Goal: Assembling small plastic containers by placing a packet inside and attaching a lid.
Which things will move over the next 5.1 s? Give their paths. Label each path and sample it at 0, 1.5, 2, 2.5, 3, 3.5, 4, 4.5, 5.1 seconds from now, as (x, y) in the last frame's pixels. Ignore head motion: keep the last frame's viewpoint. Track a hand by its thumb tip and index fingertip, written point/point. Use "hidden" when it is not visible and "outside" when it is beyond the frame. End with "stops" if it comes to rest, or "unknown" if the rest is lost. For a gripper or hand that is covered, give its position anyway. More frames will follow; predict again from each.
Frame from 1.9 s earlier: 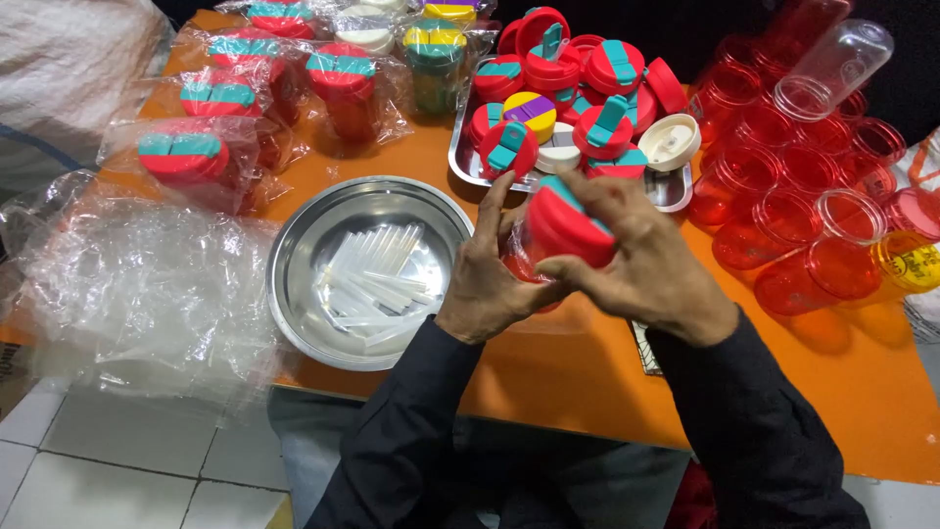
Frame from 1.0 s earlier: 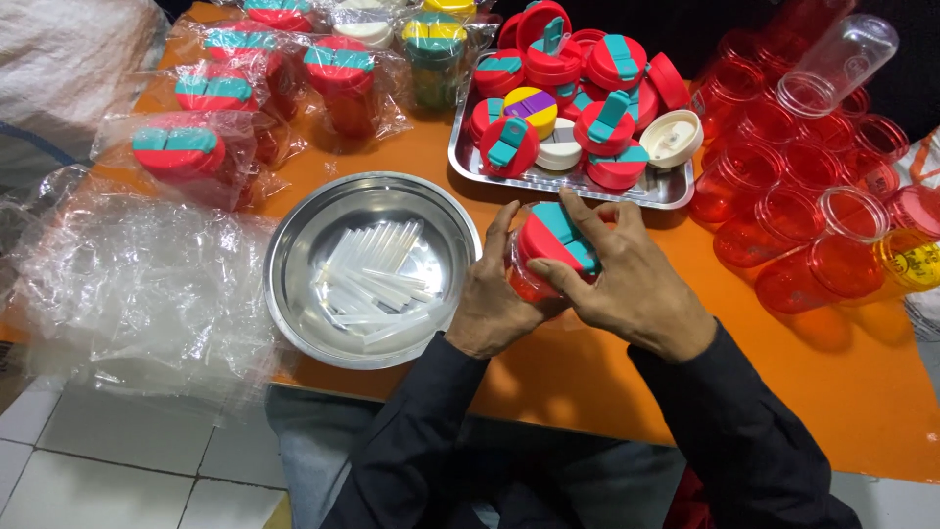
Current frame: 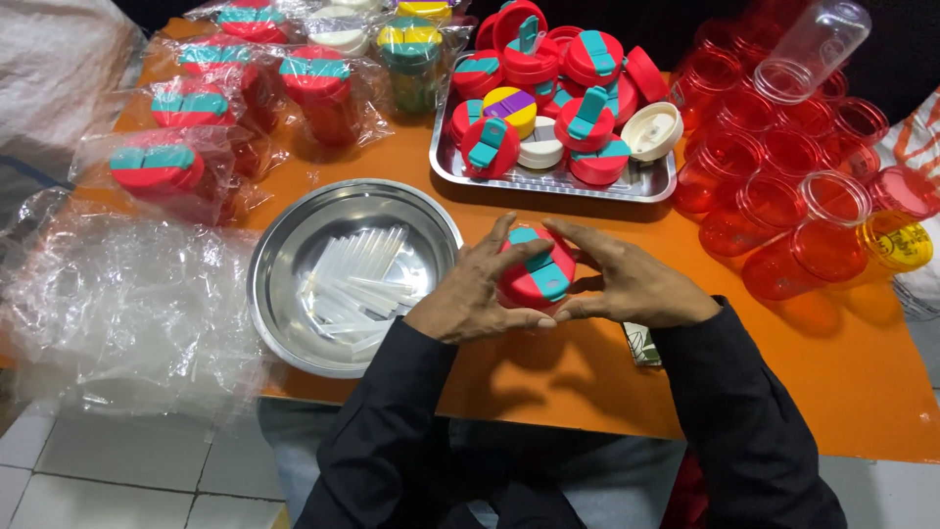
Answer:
red tumbler with red and teal lid: (533, 272) (537, 276) (563, 272) (567, 276) (563, 276) (563, 274) stops
clear plastic bag: (529, 292) (540, 303) (560, 301) (544, 301) (541, 302) (537, 298) (548, 294) stops
left hand: (551, 329)/(552, 243) (562, 320)/(526, 235) (592, 306)/(549, 230) (541, 257)/(524, 260) (526, 246)/(526, 255) (531, 231)/(530, 232) (535, 271)/(528, 268) (529, 270)/(523, 271) (523, 241)/(520, 242)
right hand: (556, 318)/(544, 218) (580, 269)/(577, 283) (604, 247)/(599, 228) (550, 308)/(590, 231) (564, 309)/(566, 236) (561, 306)/(569, 231) (547, 303)/(563, 226) (554, 298)/(571, 223) (547, 302)/(560, 225)

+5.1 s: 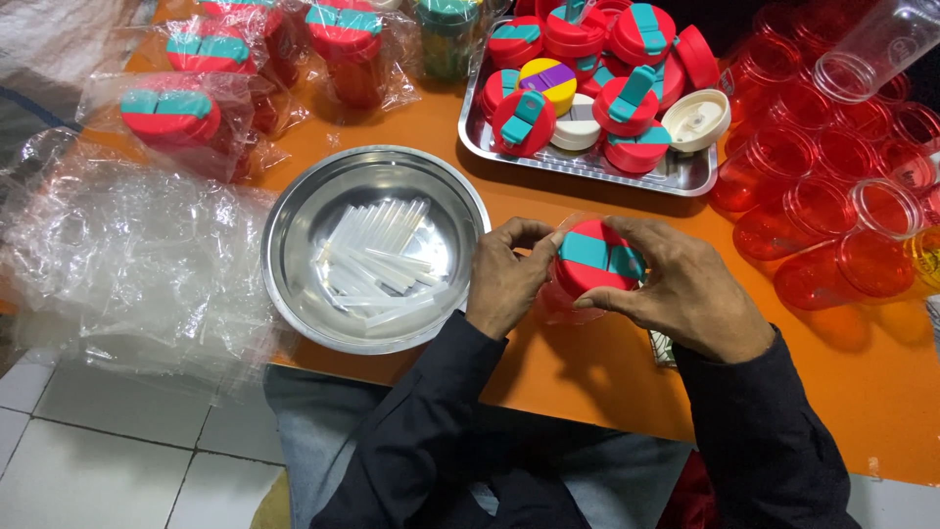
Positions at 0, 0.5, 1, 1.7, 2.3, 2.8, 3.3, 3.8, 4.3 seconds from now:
clear plastic bag: (574, 289) (576, 288) (597, 290) (598, 282) (594, 283) (595, 282) (580, 288) (590, 277) (597, 272)
left hand: (558, 233)/(553, 234) (563, 226)/(561, 237) (612, 291)/(604, 259) (617, 300)/(604, 263) (619, 299)/(598, 265) (622, 304)/(600, 266) (575, 250)/(568, 242) (566, 313)/(600, 265) (565, 316)/(603, 265)
right hand: (578, 300)/(599, 220) (574, 298)/(610, 225) (633, 233)/(617, 231) (636, 216)/(627, 217) (635, 240)/(640, 245) (643, 262)/(651, 271) (642, 256)/(642, 264) (640, 270)/(633, 290) (651, 253)/(640, 282)

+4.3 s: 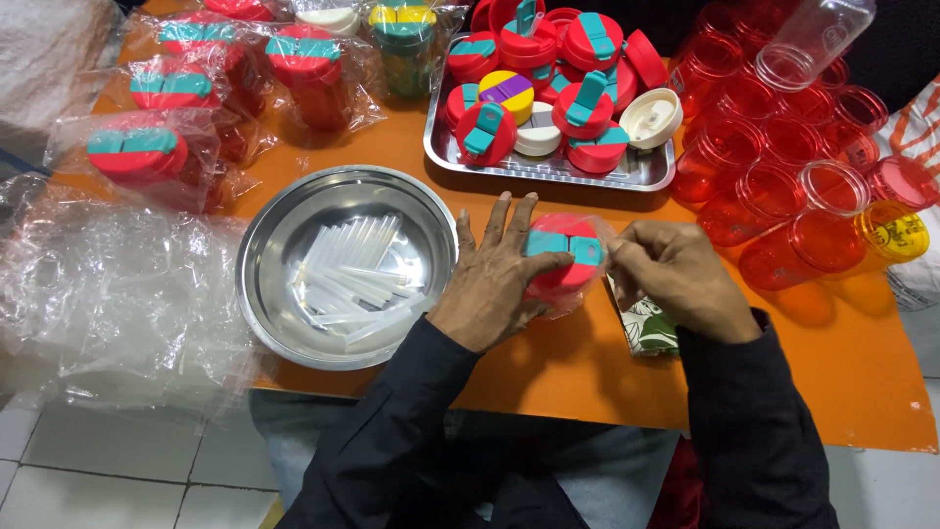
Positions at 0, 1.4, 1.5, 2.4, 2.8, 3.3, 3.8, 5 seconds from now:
clear plastic bag: (562, 267) (562, 254) (565, 253) (568, 256) (570, 256) (572, 253) stops
left hand: (538, 313)/(569, 261) (528, 276)/(545, 228) (543, 272)/(585, 176) (536, 240)/(537, 225) (532, 217)/(525, 235) (530, 220)/(526, 223) (508, 197)/(522, 222) (523, 209)/(529, 213)
right hand: (610, 244)/(604, 273) (609, 273)/(605, 263) (606, 276)/(606, 270) (658, 280)/(638, 251) (626, 295)/(598, 237) (650, 238)/(650, 232) (656, 231)/(653, 227) (677, 238)/(663, 209)

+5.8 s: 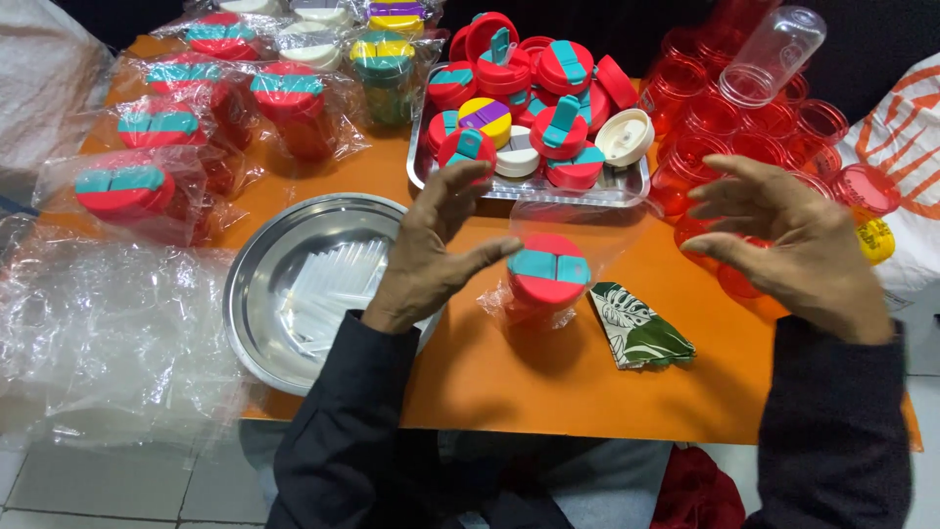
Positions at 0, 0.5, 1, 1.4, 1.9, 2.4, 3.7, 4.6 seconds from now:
left hand: (518, 246)/(491, 168) (563, 299)/(518, 197) (563, 300)/(535, 211) (553, 283)/(530, 210) (543, 271)/(533, 214) (535, 259)/(531, 219) (567, 304)/(520, 269) (545, 312)/(536, 224)
right hand: (692, 255)/(705, 161) (578, 314)/(630, 186) (562, 302)/(614, 194) (561, 296)/(599, 198) (564, 280)/(591, 202) (570, 274)/(593, 203) (583, 265)/(589, 290) (648, 237)/(641, 225)

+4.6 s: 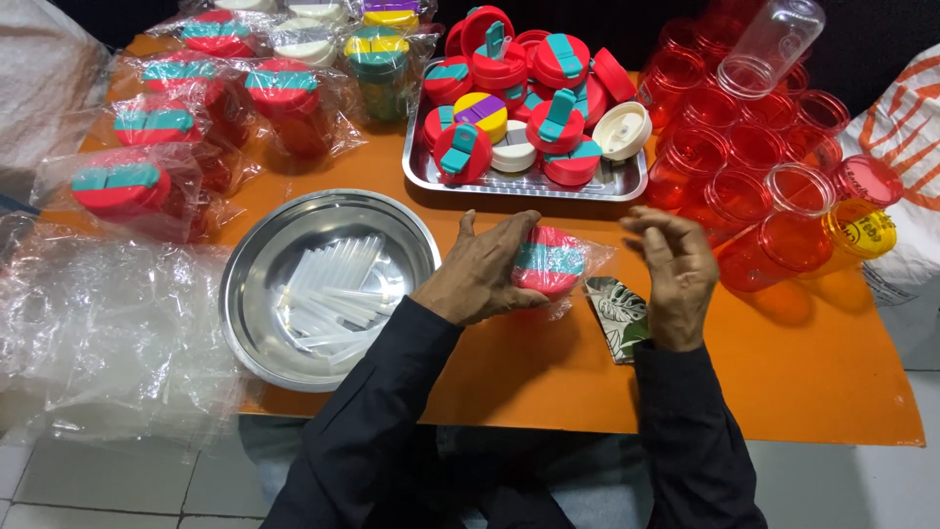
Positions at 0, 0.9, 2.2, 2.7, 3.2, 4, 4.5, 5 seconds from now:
red tumbler with red and teal lid: (546, 269) (539, 265) (533, 253) (538, 256) (528, 261) stops
clear plastic bag: (555, 270) (539, 265) (530, 252) (538, 252) (528, 261) (525, 265) (521, 267) (528, 265)
left hand: (548, 306)/(538, 216) (544, 311)/(549, 212) (579, 292)/(517, 242) (571, 291)/(530, 204) (547, 289)/(537, 179) (533, 296)/(528, 234) (521, 294)/(510, 232) (526, 274)/(505, 235)
right hand: (653, 228)/(645, 216) (517, 308)/(541, 214) (509, 265)/(565, 225) (486, 327)/(568, 274) (517, 265)/(518, 211) (528, 271)/(540, 220) (513, 306)/(540, 221) (511, 302)/(544, 226)

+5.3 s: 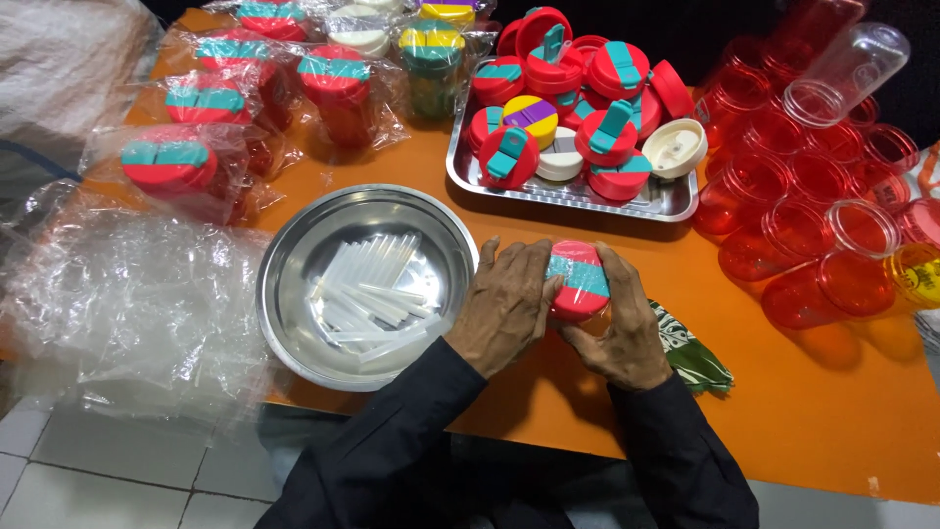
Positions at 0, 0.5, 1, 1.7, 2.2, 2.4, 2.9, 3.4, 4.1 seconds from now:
red tumbler with red and teal lid: (574, 285) (567, 287) (572, 293) (420, 97) (401, 95) (406, 96) stops
clear plastic bag: (574, 285) (567, 287) (572, 293) (420, 97) (401, 95) (406, 96) stops
left hand: (564, 279)/(553, 250) (582, 322)/(551, 250) (593, 325)/(560, 251) (455, 131)/(379, 57) (419, 110)/(385, 37) (425, 108)/(392, 37) (427, 119)/(392, 72) (430, 111)/(387, 68) (431, 112)/(384, 69)
right hand: (553, 317)/(598, 247) (549, 318)/(599, 253) (561, 319)/(612, 261) (416, 131)/(460, 38) (396, 116)/(424, 57) (396, 117)/(427, 60) (412, 130)/(438, 68) (424, 135)/(442, 69) (422, 140)/(443, 65)

